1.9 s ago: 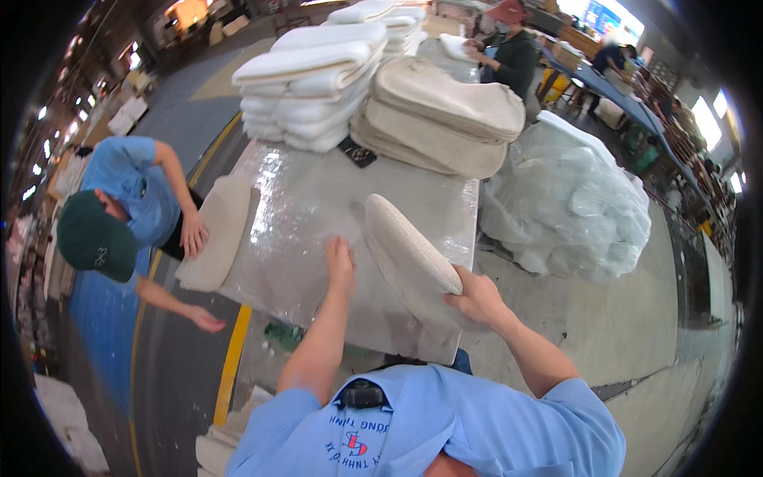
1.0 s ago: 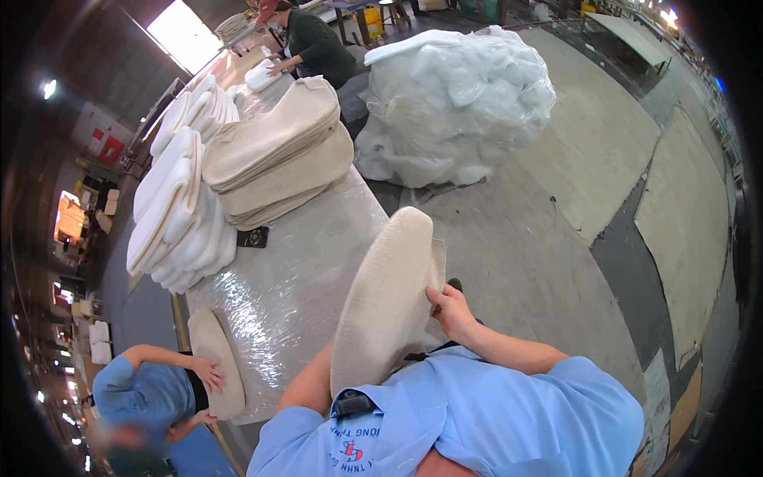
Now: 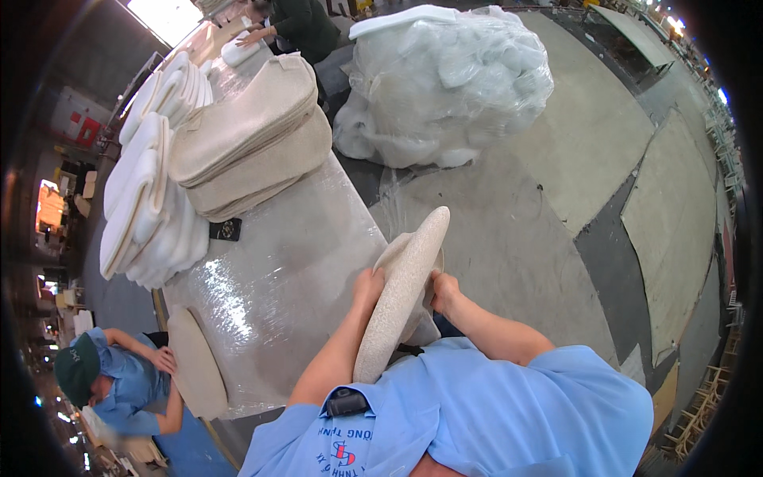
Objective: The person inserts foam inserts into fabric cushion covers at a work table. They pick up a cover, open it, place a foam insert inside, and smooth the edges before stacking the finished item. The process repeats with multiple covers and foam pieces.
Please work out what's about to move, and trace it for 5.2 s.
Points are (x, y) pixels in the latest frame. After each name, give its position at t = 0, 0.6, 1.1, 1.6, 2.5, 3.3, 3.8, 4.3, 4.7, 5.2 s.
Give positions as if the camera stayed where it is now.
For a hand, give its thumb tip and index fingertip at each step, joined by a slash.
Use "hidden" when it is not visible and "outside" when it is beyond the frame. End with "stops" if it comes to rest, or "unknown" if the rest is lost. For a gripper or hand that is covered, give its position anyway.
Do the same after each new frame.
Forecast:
beige covered cushion: (402, 292) (423, 296) (409, 307) (436, 310) (403, 323) (415, 326) (418, 331) (384, 330) (284, 287) (373, 329)
left hand: (383, 267)/(381, 270) (386, 262)/(384, 275) (395, 265)/(387, 275) (406, 253)/(401, 264) (354, 327)/(353, 334) (354, 348)/(349, 351) (382, 379)/(400, 388) (306, 388)/(330, 368) (306, 312)/(267, 312) (391, 365)/(379, 325)
right hand: (429, 271)/(422, 272) (408, 289)/(408, 286) (422, 281)/(418, 282) (417, 275)/(408, 280) (412, 267)/(419, 258) (402, 264)/(402, 252) (420, 272)/(431, 247) (407, 257)/(424, 258) (365, 292)/(368, 298) (391, 236)/(388, 241)

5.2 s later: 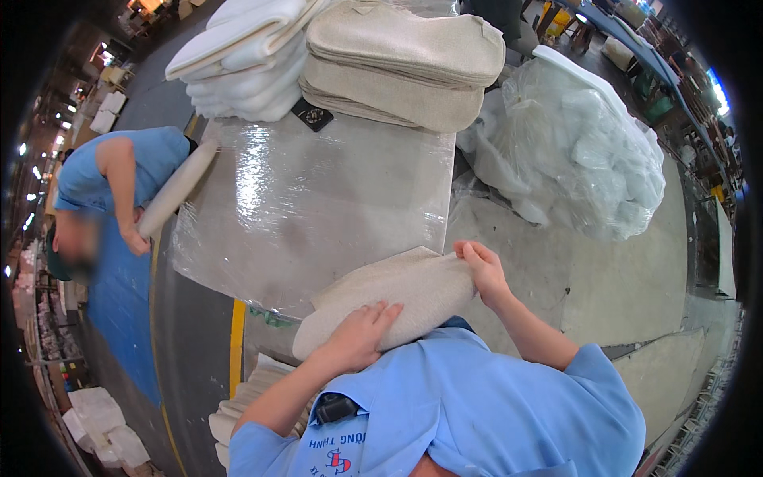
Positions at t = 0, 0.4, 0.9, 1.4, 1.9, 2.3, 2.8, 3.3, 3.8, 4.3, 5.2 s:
beige covered cushion: (387, 301) (393, 310) (395, 313) (399, 312) (393, 316) (393, 309) (390, 304) (400, 316) (381, 281) (379, 272) (389, 304)
left hand: (377, 341)/(397, 302) (378, 271)/(369, 256) (389, 264)/(382, 268) (386, 258)/(378, 264) (352, 275)/(344, 285) (347, 270)/(340, 272) (336, 340)/(307, 333) (323, 319)/(317, 333) (315, 323)/(292, 298) (362, 303)/(348, 277) (366, 319)/(361, 298)
right hand: (463, 242)/(454, 242) (418, 257)/(414, 244) (408, 264)/(412, 264) (395, 245)/(401, 247) (393, 251)/(398, 254) (384, 246)/(391, 244) (437, 301)/(464, 251) (424, 266)/(449, 262) (455, 224)/(439, 247) (360, 302)/(358, 276) (412, 298)/(405, 274)

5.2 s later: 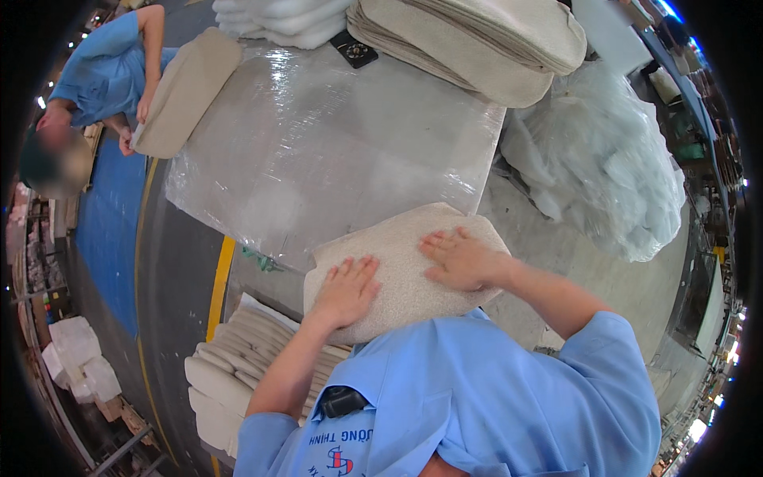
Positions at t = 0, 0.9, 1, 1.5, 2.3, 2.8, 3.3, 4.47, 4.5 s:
beige covered cushion: (403, 272) (384, 214) (388, 214) (372, 218) (385, 213) (413, 229) (409, 233) (320, 435) (319, 434)
left hand: (376, 285)/(372, 260) (363, 171)/(340, 147) (388, 186)/(364, 158) (421, 283)/(412, 247) (356, 279)/(350, 280) (308, 299)/(335, 282) (319, 277)/(344, 261) outside/(290, 476) outside
right hand: (431, 272)/(425, 243) (432, 274)/(431, 267) (430, 274)/(427, 270) (392, 191)/(391, 176) (381, 98)/(388, 99) (494, 145)/(471, 150) (486, 146)/(471, 140) (317, 422)/(305, 408) (315, 421)/(304, 406)

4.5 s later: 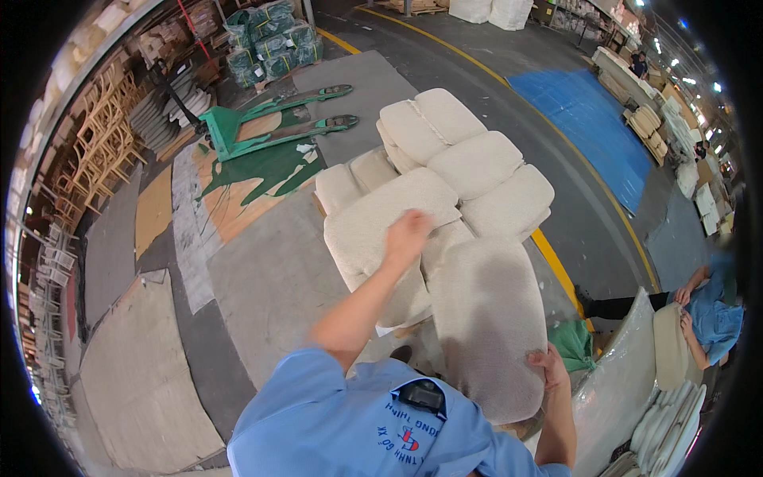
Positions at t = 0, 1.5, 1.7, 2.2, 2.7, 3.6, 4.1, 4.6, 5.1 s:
beige covered cushion: (486, 324) (417, 255) (425, 249) (511, 305) stops
white foam insert: (683, 432) (683, 432) (683, 432) (683, 432) (683, 432) hidden hidden outside (555, 449)
left hand: (430, 217)/(423, 215) (332, 214)/(324, 219) (335, 232)/(328, 240) (375, 207)/(361, 197) (514, 327)/(522, 318) (528, 399)/(526, 391) (527, 400)/(524, 392) (608, 393)/(603, 389) (579, 385)/(563, 387)
right hand: (530, 359)/(525, 339) (423, 292)/(429, 294) (423, 283)/(428, 284) (480, 403)/(476, 403) (441, 472)/(434, 471) unknown

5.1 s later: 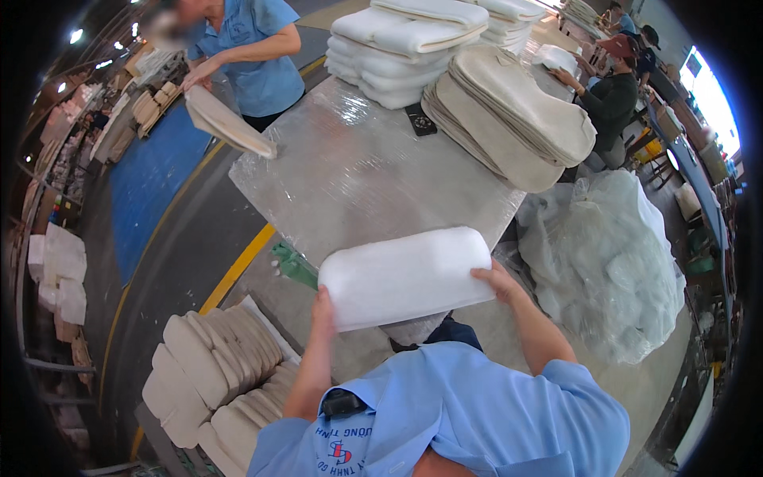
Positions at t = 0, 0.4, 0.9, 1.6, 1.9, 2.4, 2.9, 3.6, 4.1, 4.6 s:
black phone: (420, 119) (420, 119) (420, 119) (420, 119) (420, 119) (420, 119) (420, 119) (419, 123) (418, 118) (429, 137)
left hand: (318, 278)/(332, 283) (317, 270)/(334, 275) (284, 287)/(303, 279) (392, 299)/(385, 265) (389, 309)/(388, 275) (387, 305)/(386, 275) (389, 305)/(388, 278) (390, 300)/(390, 272) (390, 291)/(391, 272) (388, 289)/(388, 266)
right hand: (470, 268)/(471, 255) (484, 237)/(476, 249) (490, 240)/(469, 243) (465, 232)/(445, 243) (447, 235)/(444, 243) (473, 212)/(462, 222) (437, 227)/(435, 232) (423, 133)/(432, 126) (413, 130)/(432, 115) (431, 155)/(446, 136)

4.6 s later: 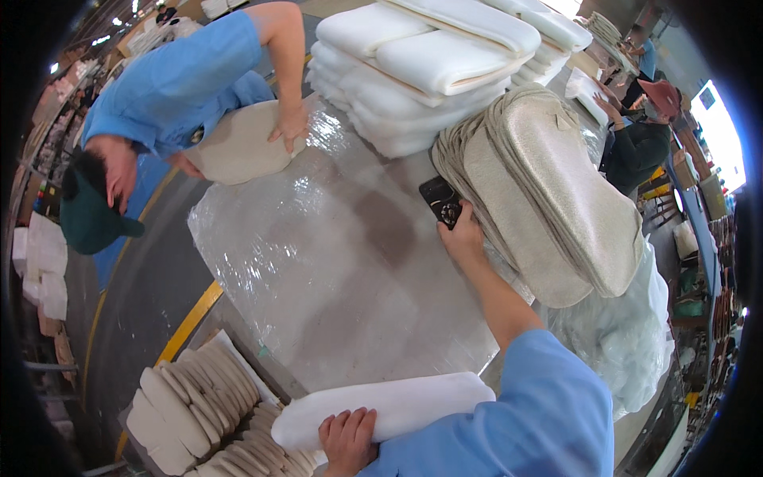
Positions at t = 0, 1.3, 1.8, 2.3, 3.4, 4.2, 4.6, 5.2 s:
white foam insert: (384, 409) (384, 413) (390, 426) (386, 438) (376, 450) (360, 468) stops
empty beige fabric cover: (572, 185) (572, 185) (585, 186) (606, 168) (411, 306) (396, 316) (369, 343) (377, 286)
left hand: (368, 430)/(370, 409) (369, 428)/(367, 408) (369, 427)/(367, 409) (374, 426)/(370, 410) (378, 442)/(377, 428) (369, 416)/(371, 396) (316, 326)/(333, 321) outside/(340, 437)
right hand: (440, 225)/(463, 200) (452, 258)/(459, 243) (556, 209)/(559, 202) (627, 169)/(619, 174) (429, 338)/(431, 328) (409, 344)/(409, 344) (388, 394)/(385, 391) (425, 298)/(413, 243)

